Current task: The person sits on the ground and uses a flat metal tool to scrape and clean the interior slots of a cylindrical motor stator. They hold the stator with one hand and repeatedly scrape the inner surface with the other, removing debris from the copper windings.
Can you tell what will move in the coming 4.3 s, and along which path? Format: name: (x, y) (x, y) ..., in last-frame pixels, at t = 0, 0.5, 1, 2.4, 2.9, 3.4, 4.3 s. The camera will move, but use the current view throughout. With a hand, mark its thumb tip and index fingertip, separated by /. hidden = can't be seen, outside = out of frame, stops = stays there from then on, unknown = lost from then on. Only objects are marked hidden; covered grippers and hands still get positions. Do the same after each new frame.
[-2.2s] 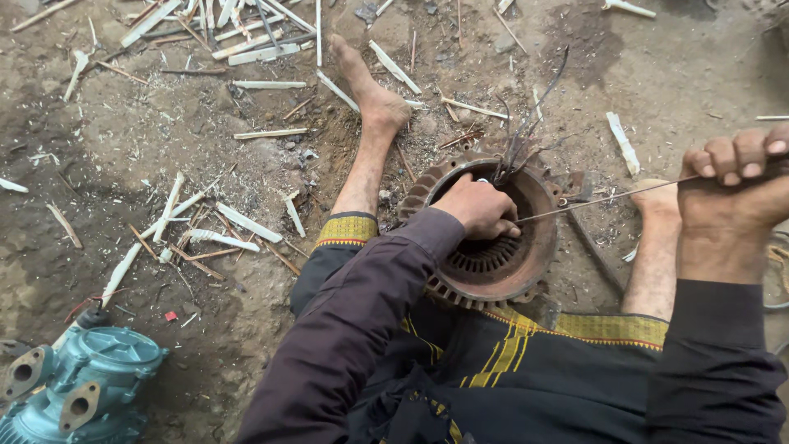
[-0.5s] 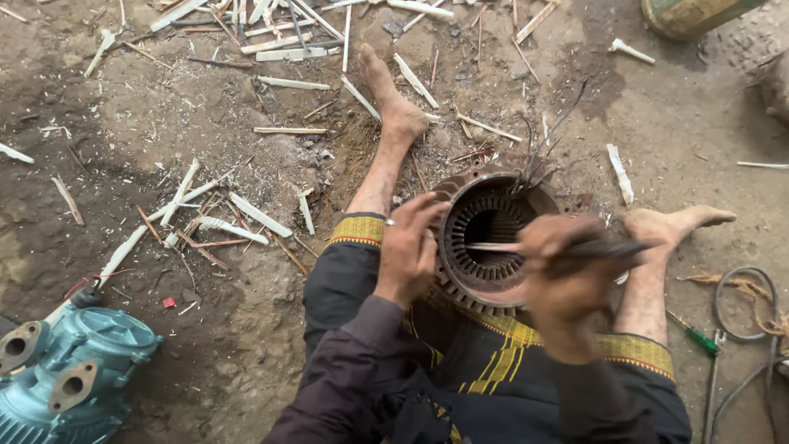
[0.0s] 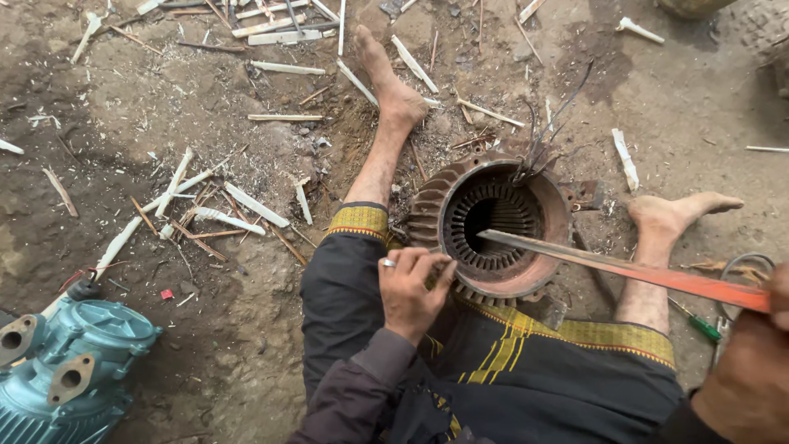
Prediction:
orange hacksaw blade with black taped handle: (641, 273) (592, 327) (568, 346) (550, 271) (510, 273) (538, 264) (533, 240)
left hand: (454, 265)/(444, 258) (472, 277)/(461, 272) (495, 285)/(490, 271) (478, 244)/(476, 237) (477, 236)/(471, 211) (403, 251)/(408, 222) (404, 257)/(411, 231)
right hand: outside/(774, 368) (754, 333)/(731, 360) (711, 180)/(686, 212) (733, 348)/(659, 328) (569, 302)/(501, 271) (716, 284)/(598, 275) (724, 270)/(604, 273)

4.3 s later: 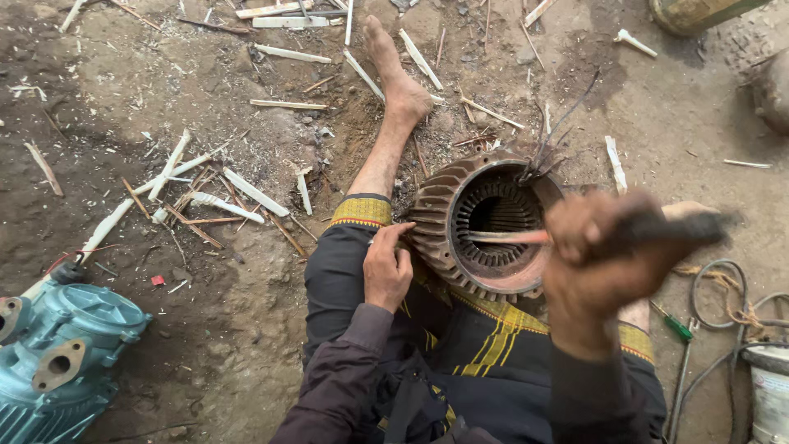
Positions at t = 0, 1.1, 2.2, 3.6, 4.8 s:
orange hacksaw blade with black taped handle: (540, 237) (498, 243) (502, 244) (490, 240) (502, 253)
right hand: (720, 272)/(605, 272) (650, 307)/(576, 227) (552, 254)/(553, 288) (550, 223)/(543, 262) (568, 225)/(549, 263)

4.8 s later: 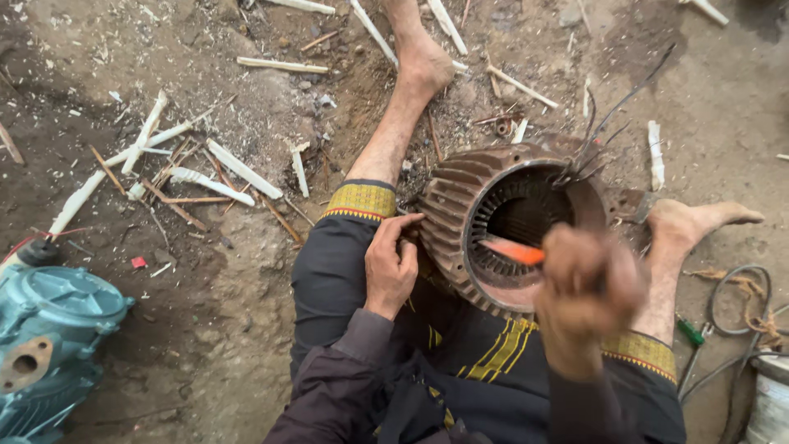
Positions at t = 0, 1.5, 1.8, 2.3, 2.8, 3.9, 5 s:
orange hacksaw blade with black taped handle: (528, 255) (531, 255) (541, 264) (519, 246) (522, 251) (667, 360) (633, 371)
right hand: (614, 231)/(583, 271) (599, 245)/(565, 275) (635, 295)/(588, 312) (593, 247)/(575, 280) (607, 246)/(592, 280) outside outside

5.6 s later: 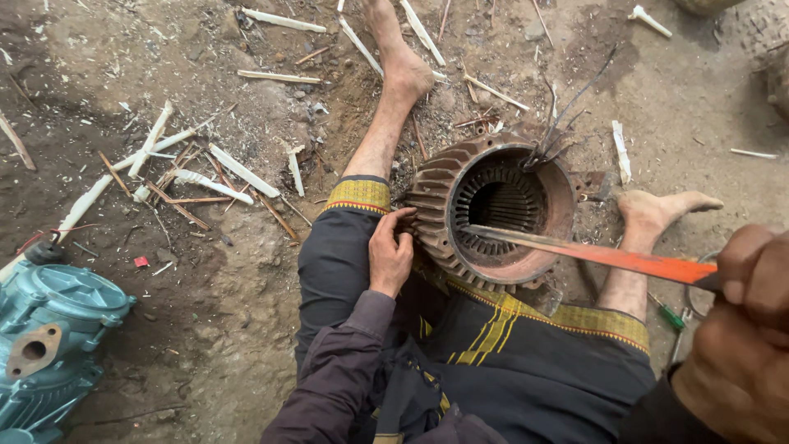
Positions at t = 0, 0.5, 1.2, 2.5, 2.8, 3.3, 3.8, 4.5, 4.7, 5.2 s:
orange hacksaw blade with black taped handle: (616, 258) (593, 261) (529, 230) (488, 240) (483, 238) (515, 243) (481, 236) (531, 243) (504, 229) (532, 231)
left hand: (401, 234)/(410, 211) (402, 233)/(411, 210) (399, 234)/(407, 211) (451, 165)/(447, 150) (452, 166)/(447, 151) (448, 163)/(445, 147) stops
right hand: (761, 339)/(766, 348) (780, 350)/(762, 355) (641, 230)/(609, 255) (609, 253)/(536, 267) (593, 241)/(549, 274) (614, 239)/(552, 267) (583, 256)/(510, 250) (667, 271)/(571, 273) (644, 228)/(548, 237) (661, 244)/(570, 253)

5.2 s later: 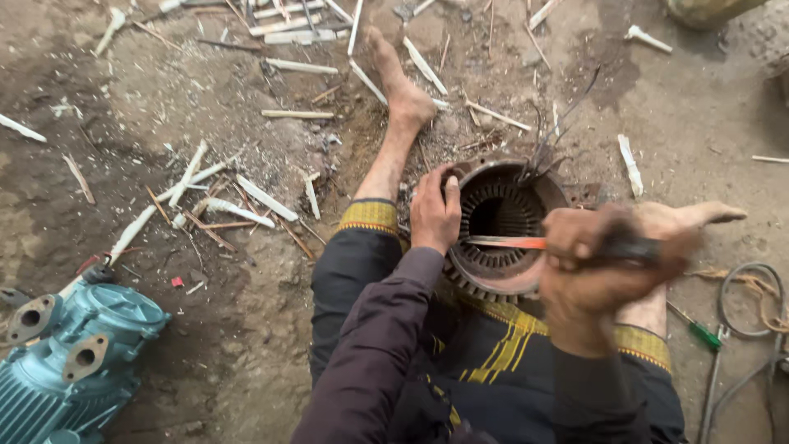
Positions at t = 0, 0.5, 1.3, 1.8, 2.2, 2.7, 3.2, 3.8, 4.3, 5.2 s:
orange hacksaw blade with black taped handle: (536, 243) (575, 248) (550, 244) (523, 224) (497, 233) (489, 231) (481, 228) (511, 238) (512, 229) (550, 230)
rusty finned motor stator: (498, 229) (500, 227) (506, 224) (508, 215) (512, 216) (492, 217) (494, 214) (495, 220) (500, 218) (502, 224)
left hand: (451, 180)/(447, 166) (450, 180)/(448, 167) (462, 173)/(457, 160) (481, 153)/(474, 142) (465, 148)/(462, 135) (447, 146)/(442, 135) (446, 148)/(443, 139) (447, 155)/(448, 150) (452, 154)/(450, 145) (452, 160)/(450, 150)
right hand: (668, 250)/(576, 263) (742, 270)/(639, 278) (669, 244)/(573, 260) (615, 167)/(575, 202) (553, 176)/(519, 203) (493, 181)/(466, 211) (504, 197)/(471, 224) (576, 202)/(536, 228) (585, 191)/(540, 223) (666, 214)/(584, 240)

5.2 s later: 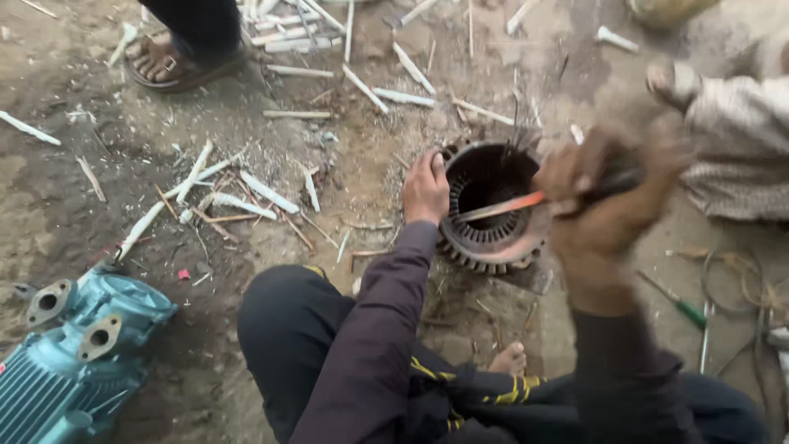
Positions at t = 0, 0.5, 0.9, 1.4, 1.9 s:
orange hacksaw blade with black taped handle: (533, 199) (526, 193) (506, 201) (496, 208) (622, 201)
right hand: (637, 172)/(565, 207) (628, 135)/(582, 172) (596, 120)/(561, 168) (638, 154)/(567, 182) outside

